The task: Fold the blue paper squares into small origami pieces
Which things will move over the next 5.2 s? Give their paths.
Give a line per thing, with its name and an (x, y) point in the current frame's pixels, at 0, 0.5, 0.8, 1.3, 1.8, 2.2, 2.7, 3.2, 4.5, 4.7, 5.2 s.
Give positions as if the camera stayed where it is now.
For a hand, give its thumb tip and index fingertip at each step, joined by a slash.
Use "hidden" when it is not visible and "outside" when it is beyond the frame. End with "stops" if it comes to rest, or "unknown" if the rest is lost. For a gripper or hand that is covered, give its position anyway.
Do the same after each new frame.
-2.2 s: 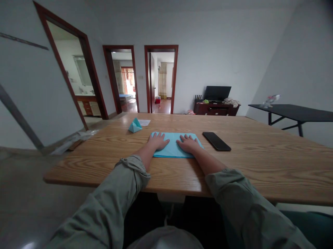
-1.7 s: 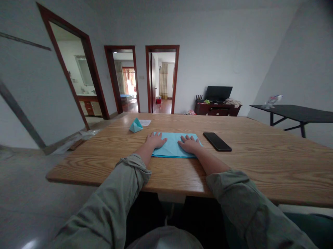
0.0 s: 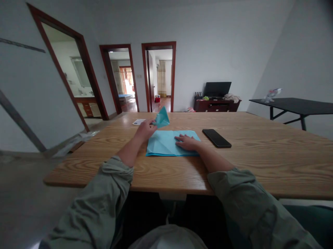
folded light blue origami paper: (162, 118) (175, 125) (176, 126) (177, 126) (174, 124) (173, 126) (171, 129) (173, 126) (175, 127) (179, 128) (173, 129)
left hand: (156, 127)/(156, 125) (167, 130)/(165, 130) (169, 133)/(170, 127) (170, 133)/(170, 127) (176, 132)/(174, 131) (173, 131)/(171, 133) (173, 130)/(172, 131) (175, 134)/(173, 128) (171, 132)/(175, 124) (174, 133)/(179, 125) (168, 132)/(170, 124)
right hand: (176, 143)/(175, 138) (179, 127)/(175, 127) (177, 129)/(175, 128) (176, 126)/(176, 124) (178, 125)/(175, 130) (177, 127)/(175, 128) (174, 130)/(174, 132) (181, 125)/(178, 128) (174, 131)/(177, 121) (176, 131)/(178, 123) (177, 131)/(176, 123)

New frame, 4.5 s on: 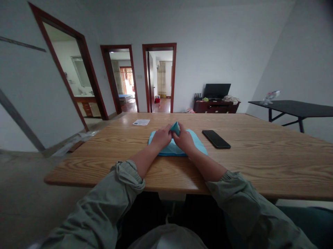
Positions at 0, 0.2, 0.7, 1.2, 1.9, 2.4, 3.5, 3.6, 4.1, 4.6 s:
folded light blue origami paper: (175, 128) (179, 129) (173, 130) (172, 131) (172, 130) (170, 131) (171, 134) (171, 134) (174, 132) (174, 133)
left hand: (171, 133)/(175, 125) (174, 134)/(179, 126) (168, 132)/(170, 125) (168, 131)/(169, 127) (165, 131)/(168, 120) (170, 131)/(167, 123) (172, 132)/(170, 132) stops
right hand: (174, 132)/(177, 123) (176, 132)/(179, 124) (177, 132)/(176, 124) (176, 133)/(174, 128) (179, 134)/(176, 123) (178, 137)/(173, 130) (174, 137)/(174, 139) (174, 137)/(174, 139) (177, 135)/(176, 135) (177, 134)/(175, 133)

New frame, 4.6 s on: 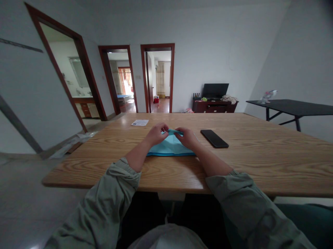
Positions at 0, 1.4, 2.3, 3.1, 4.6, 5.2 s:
folded light blue origami paper: (173, 132) (170, 130) (171, 124) (172, 124) (173, 136) (173, 135)
left hand: (167, 133)/(168, 131) (167, 125)/(166, 126) (169, 128)/(167, 124) (175, 135)/(174, 129) (171, 130)/(167, 130) (169, 130)/(164, 130)
right hand: (176, 134)/(174, 133) (176, 133)/(176, 128) (178, 127)/(179, 125) (175, 130)/(176, 130) stops

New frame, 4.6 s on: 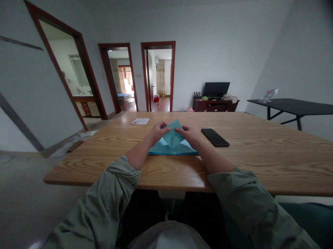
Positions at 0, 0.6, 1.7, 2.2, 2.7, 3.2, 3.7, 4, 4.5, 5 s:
folded light blue origami paper: (173, 134) (173, 133) (168, 123) (174, 126) (174, 127) (174, 128) (175, 122) (179, 123) (181, 121) (179, 128)
left hand: (172, 128)/(168, 129) (170, 129)/(165, 128) (168, 127)/(168, 123) (171, 131)/(174, 122) (164, 130)/(168, 123) (163, 131)/(166, 126) (163, 125)/(164, 120) (167, 129)/(169, 123) (164, 128)/(165, 120) (176, 127)/(179, 123)
right hand: (175, 129)/(174, 129) (175, 131)/(175, 130) (173, 133)/(173, 121) (175, 130)/(178, 129) (182, 130)/(183, 125) (183, 130)/(183, 126) (187, 123)/(191, 117) (186, 122)/(187, 122) (189, 120)/(187, 123) (177, 128)/(176, 128)

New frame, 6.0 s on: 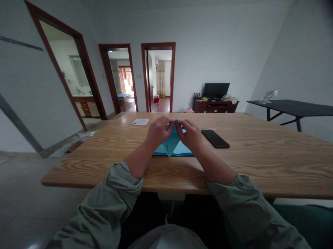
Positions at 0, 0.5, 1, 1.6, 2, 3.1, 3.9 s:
folded light blue origami paper: (172, 140) (177, 135) (179, 130) (179, 126) (179, 125) (172, 130) (180, 128)
left hand: (174, 124)/(175, 123) (180, 130)/(182, 123) (178, 129)/(168, 119) (178, 130)/(174, 125) (175, 134)/(172, 133) (168, 125)/(178, 135) (178, 134)/(178, 125)
right hand: (178, 126)/(175, 125) (186, 119)/(185, 118) (193, 117)/(191, 118) (183, 121)/(181, 122) (191, 118)/(191, 123) (182, 126)/(182, 124) (183, 126)/(181, 126)

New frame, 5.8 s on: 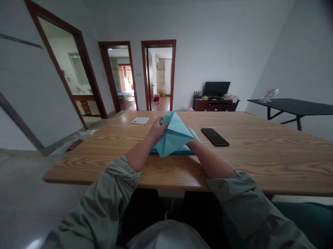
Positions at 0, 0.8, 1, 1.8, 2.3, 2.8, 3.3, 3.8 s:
folded light blue origami paper: (174, 133) (164, 121) (170, 121) (172, 119) (168, 123) (172, 122) stops
left hand: (171, 122)/(168, 121) (155, 115)/(152, 116) (155, 118)/(150, 114) (155, 116)/(154, 123) (154, 117)/(153, 122) (156, 124)/(155, 120) (156, 129)/(158, 116) (156, 129)/(160, 119)
right hand: (175, 129)/(173, 128) (175, 130)/(178, 118) (183, 123)/(180, 125) (186, 122)/(184, 122) (181, 132)/(179, 123) (184, 128)/(184, 121) (186, 127)/(188, 118) unknown

